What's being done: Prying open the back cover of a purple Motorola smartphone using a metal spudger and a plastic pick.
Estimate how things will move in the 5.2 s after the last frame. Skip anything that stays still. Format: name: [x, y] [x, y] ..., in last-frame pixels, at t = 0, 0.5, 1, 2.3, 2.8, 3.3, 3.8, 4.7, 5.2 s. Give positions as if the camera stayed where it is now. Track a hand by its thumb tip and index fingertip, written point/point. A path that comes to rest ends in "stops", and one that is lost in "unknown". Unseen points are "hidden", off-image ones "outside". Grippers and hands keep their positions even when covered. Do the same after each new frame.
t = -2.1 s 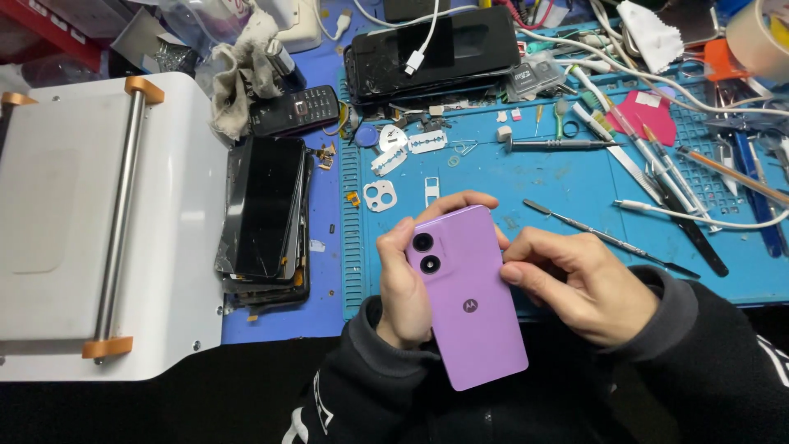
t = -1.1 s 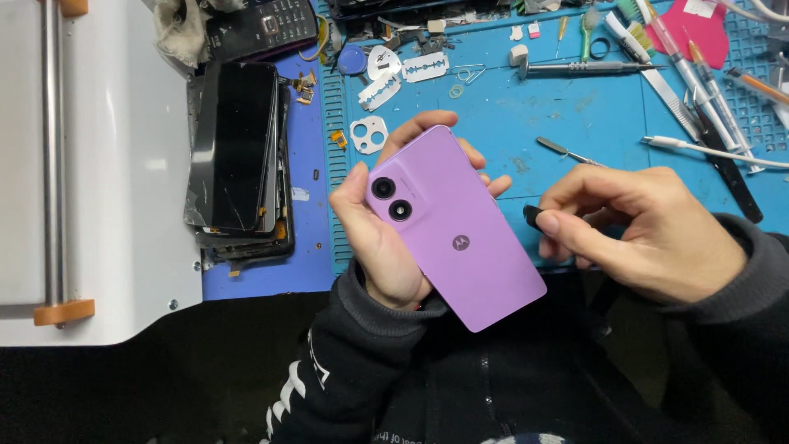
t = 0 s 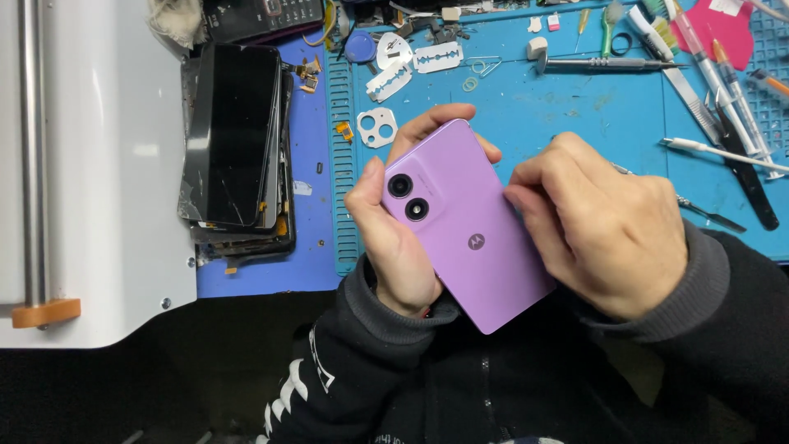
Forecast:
right hand: [512, 194]/[524, 185] [545, 206]/[543, 209] [580, 213]/[575, 218] [574, 192]/[569, 157] [538, 232]/[528, 206] [537, 232]/[548, 213] [678, 199]/[684, 211] [539, 207]/[545, 200] [609, 149]/[609, 151]

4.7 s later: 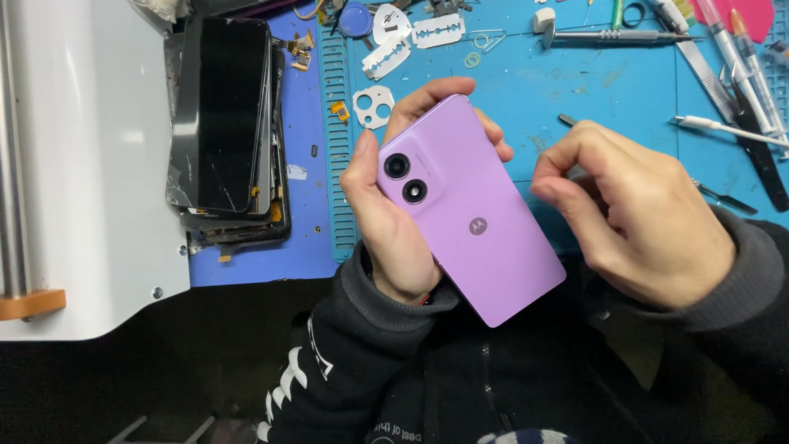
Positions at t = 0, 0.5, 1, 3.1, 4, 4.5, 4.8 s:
purple Motorola smartphone: [470, 211] [466, 210] [465, 208] [431, 182] [421, 187] [431, 201] [426, 201]
black plastic pick: [579, 165] [579, 165] [579, 165] [579, 165] [579, 165] [568, 172] [561, 177]
left hand: [358, 132]/[462, 108] [358, 133]/[462, 105] [354, 131]/[459, 103] [264, 180]/[415, 119] [256, 182]/[423, 123] [273, 161]/[435, 115] [275, 160]/[434, 115]
right hand: [543, 190]/[550, 183] [620, 127]/[620, 130] [568, 189]/[593, 168] unknown

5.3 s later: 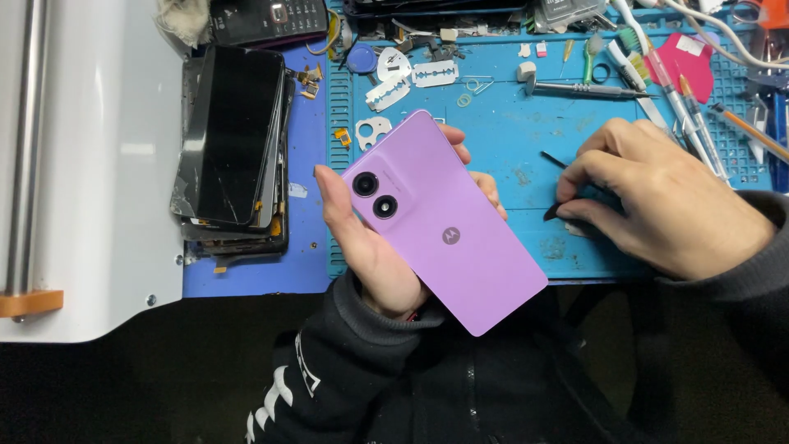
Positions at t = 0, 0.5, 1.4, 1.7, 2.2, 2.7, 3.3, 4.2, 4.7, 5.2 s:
purple Motorola smartphone: [443, 223] [461, 233] [473, 235] [479, 243] [474, 243] [476, 244] [481, 249] [484, 259] stops
black plastic pick: [552, 212] [509, 174] [509, 189] [511, 193] [515, 199] [514, 201] [517, 207] hidden hidden hidden
left hand: [306, 168]/[453, 149] [328, 168]/[476, 153] [348, 168]/[477, 161] [369, 179]/[472, 161] [371, 173]/[480, 157] [375, 169]/[481, 163] [389, 161]/[494, 176] [409, 152]/[504, 158] [412, 149]/[510, 152] [413, 146]/[507, 156]
right hand: [571, 222]/[567, 198] [541, 185]/[543, 136] [519, 187]/[520, 185] [523, 187]/[524, 183] [529, 211]/[529, 194] [527, 206]/[523, 200] [530, 208]/[525, 207] [528, 224]/[532, 247] [531, 223]/[529, 236] [533, 221]/[531, 239]

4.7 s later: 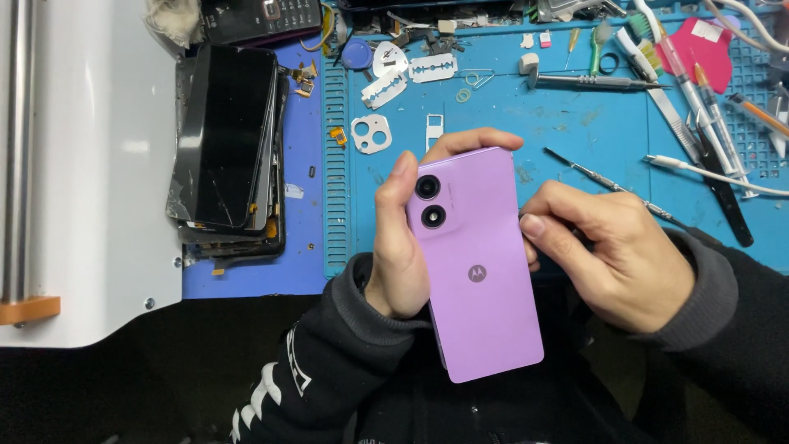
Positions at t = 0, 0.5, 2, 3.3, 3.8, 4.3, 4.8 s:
purple Motorola smartphone: [475, 264] [477, 262] [478, 246] [467, 253] [473, 248] [472, 257] [466, 263]
left hand: [403, 151]/[505, 152] [405, 148]/[503, 157] [400, 146]/[514, 140] [404, 148]/[506, 144] [410, 145]/[514, 139] [423, 147]/[519, 151] [413, 153]/[507, 154]
right hand: [530, 225]/[528, 238] [532, 223]/[530, 241] [526, 214]/[520, 219] [516, 217]/[506, 215] [518, 209]/[514, 213] [520, 217]/[510, 217] [516, 211]/[507, 214]

